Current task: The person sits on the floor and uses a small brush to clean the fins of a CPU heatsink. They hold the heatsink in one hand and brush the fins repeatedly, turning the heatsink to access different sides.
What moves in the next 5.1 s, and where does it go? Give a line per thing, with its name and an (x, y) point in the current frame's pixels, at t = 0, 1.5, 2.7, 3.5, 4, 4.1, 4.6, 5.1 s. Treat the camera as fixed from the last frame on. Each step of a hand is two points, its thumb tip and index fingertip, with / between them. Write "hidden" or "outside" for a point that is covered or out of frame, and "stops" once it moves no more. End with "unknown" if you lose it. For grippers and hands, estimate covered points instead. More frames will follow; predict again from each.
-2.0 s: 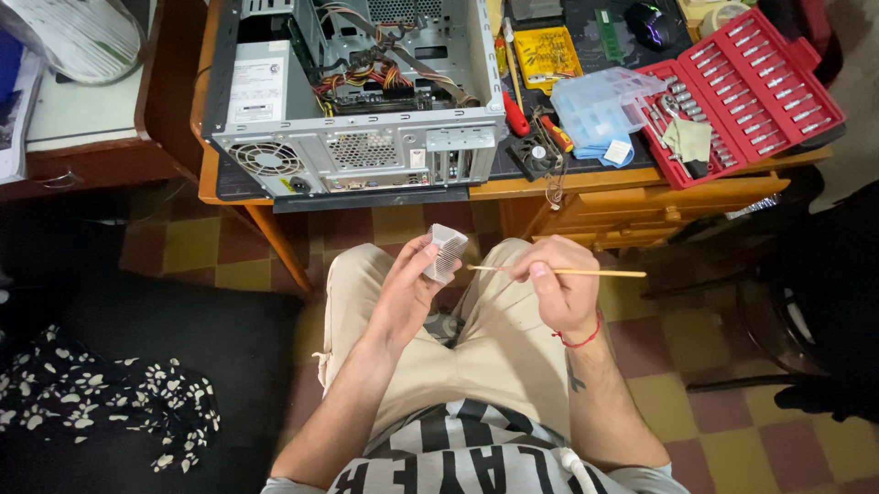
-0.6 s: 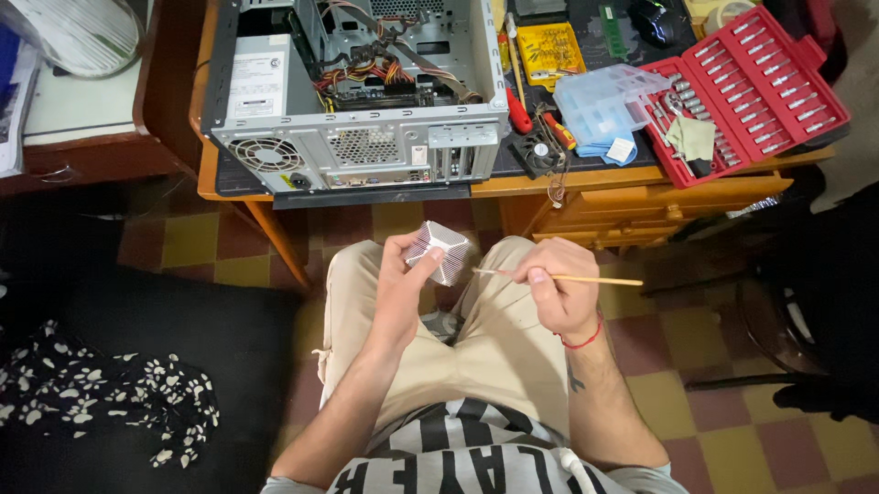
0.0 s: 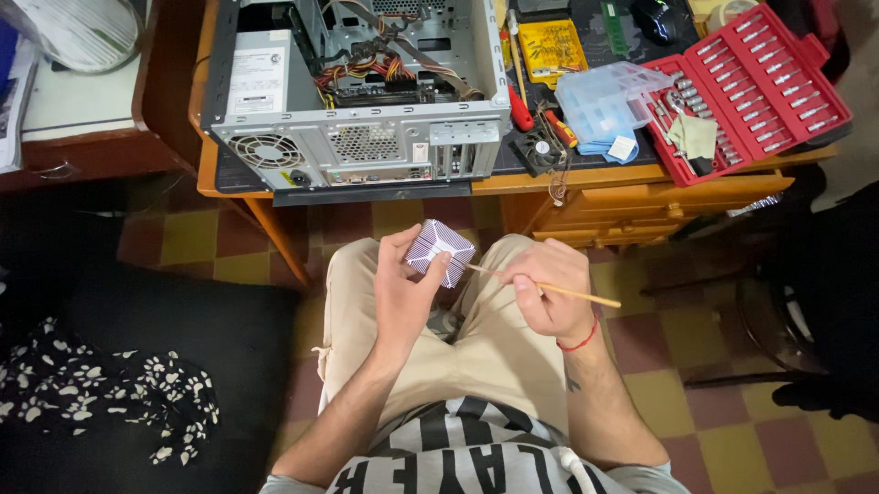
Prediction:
thin wooden-handled paintbrush: (538, 285) (537, 286) (540, 286) (552, 282) (559, 280) (546, 289) (549, 292) (546, 298)
left hand: (444, 259)/(415, 231) (442, 257)/(415, 228) (438, 253)/(411, 225) (434, 242)/(432, 245) stops
right hand: (515, 276)/(499, 286) (511, 277)/(497, 289) (512, 278)/(498, 290) (529, 273)/(507, 284) (538, 272)/(512, 283) (524, 285)/(494, 287) stops

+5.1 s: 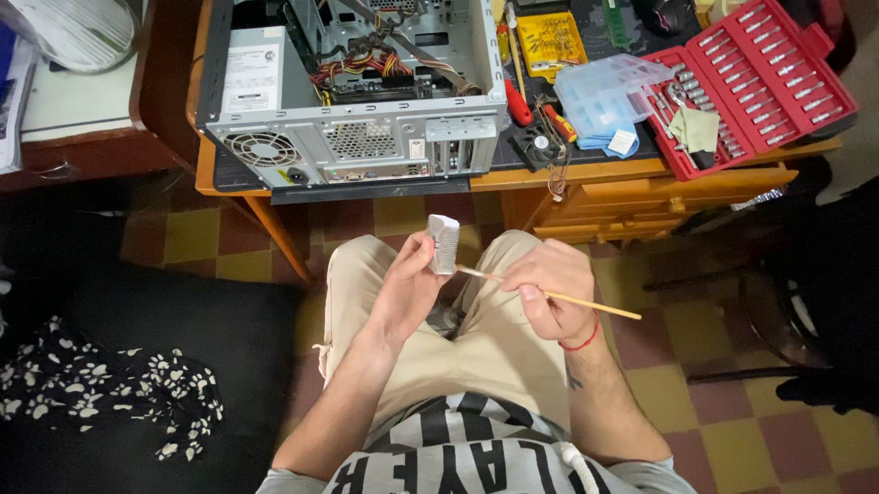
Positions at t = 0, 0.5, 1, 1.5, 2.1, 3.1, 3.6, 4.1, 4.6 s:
thin wooden-handled paintbrush: (545, 292) (553, 289) (548, 293) (539, 290) (566, 286) (528, 288) (553, 274) (562, 270) (554, 282)
left hand: (428, 237)/(433, 243) (427, 235)/(429, 242) (427, 235)/(429, 239) (428, 236)/(427, 240) (433, 241)/(434, 241) (440, 251)/(401, 224) (429, 239)/(416, 220) (428, 237)/(444, 224) (431, 238)/(454, 236)
right hand: (525, 286)/(499, 291) (532, 284)/(508, 293) (525, 286)/(505, 292) (519, 286)/(501, 292) (544, 280)/(519, 290) (510, 281)/(487, 285) (535, 266)/(506, 269) (544, 261)/(518, 269) (535, 276)/(511, 284)

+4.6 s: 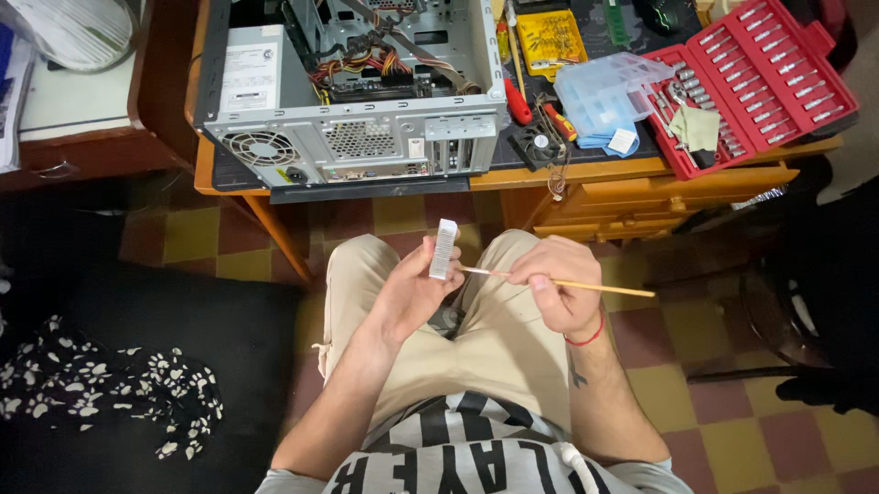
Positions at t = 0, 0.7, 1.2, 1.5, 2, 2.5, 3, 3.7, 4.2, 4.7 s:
thin wooden-handled paintbrush: (552, 281) (544, 273) (532, 283) (535, 284) (546, 276) (544, 258) (503, 243) (558, 264) (571, 253) (556, 262)
left hand: (429, 238)/(453, 235) (424, 238)/(454, 232) (424, 243)/(452, 225) (420, 238)/(446, 228) (433, 249)/(411, 233) (432, 249)/(420, 216) (447, 256)/(452, 229) (428, 244)/(441, 224) (424, 243)/(430, 218) (427, 244)/(441, 225)
right hand: (533, 276)/(509, 283) (523, 265)/(501, 272) (510, 276)/(487, 278) (512, 279)/(486, 287) (526, 267)/(502, 265) (536, 250)/(504, 235) (468, 267)/(471, 227) (539, 259)/(530, 256) (549, 241)/(541, 248) (532, 245)/(525, 256)

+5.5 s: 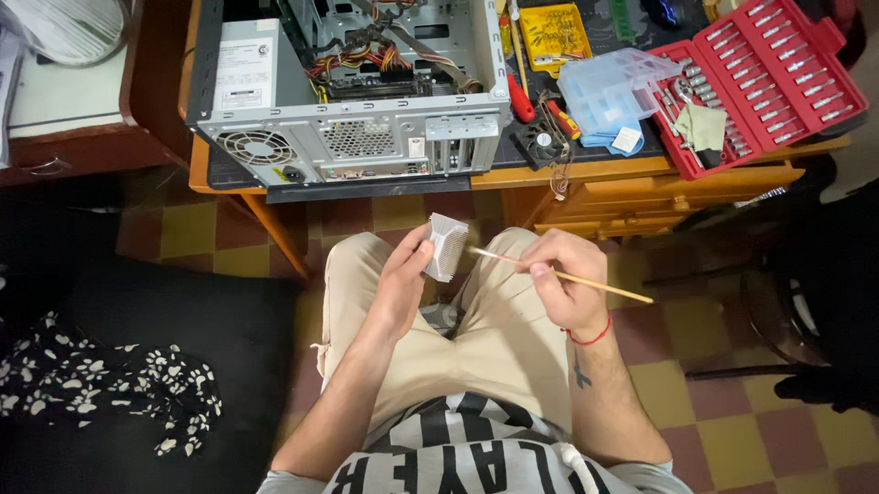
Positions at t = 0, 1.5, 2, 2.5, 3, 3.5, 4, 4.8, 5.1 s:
thin wooden-handled paintbrush: (558, 273) (547, 277) (540, 280) (538, 282) (537, 282) (540, 288) (542, 284) (530, 270) (550, 264)
right hand: (530, 262)/(518, 272) (520, 265)/(506, 272) (512, 271)/(502, 276) (513, 272)/(500, 278) (511, 271)/(498, 279) (516, 273)/(505, 289) (519, 268)/(507, 287) (495, 268)/(493, 267) (534, 251)/(505, 263)

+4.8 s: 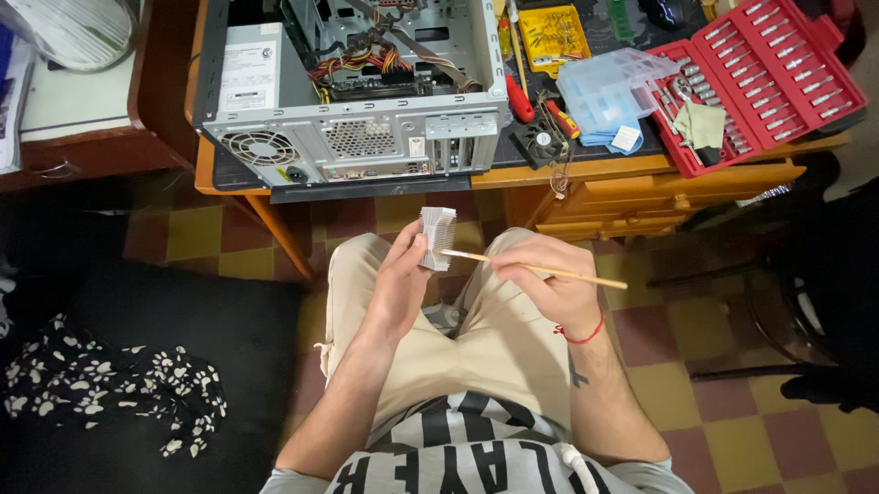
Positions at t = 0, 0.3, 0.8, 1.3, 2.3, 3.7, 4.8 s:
thin wooden-handled paintbrush: (530, 268) (550, 262) (552, 261) (551, 264) (541, 272) stops
left hand: (422, 235)/(434, 219) (420, 236)/(431, 220) (423, 237)/(434, 222) (425, 238)/(437, 222) (425, 238)/(437, 223) (424, 238)/(434, 224) (434, 248)/(414, 215)
right hand: (495, 266)/(493, 265) (534, 249)/(505, 261) (534, 250)/(506, 262) (530, 258)/(504, 270) (528, 266)/(496, 275) (524, 274)/(496, 285) (518, 270)/(493, 281)

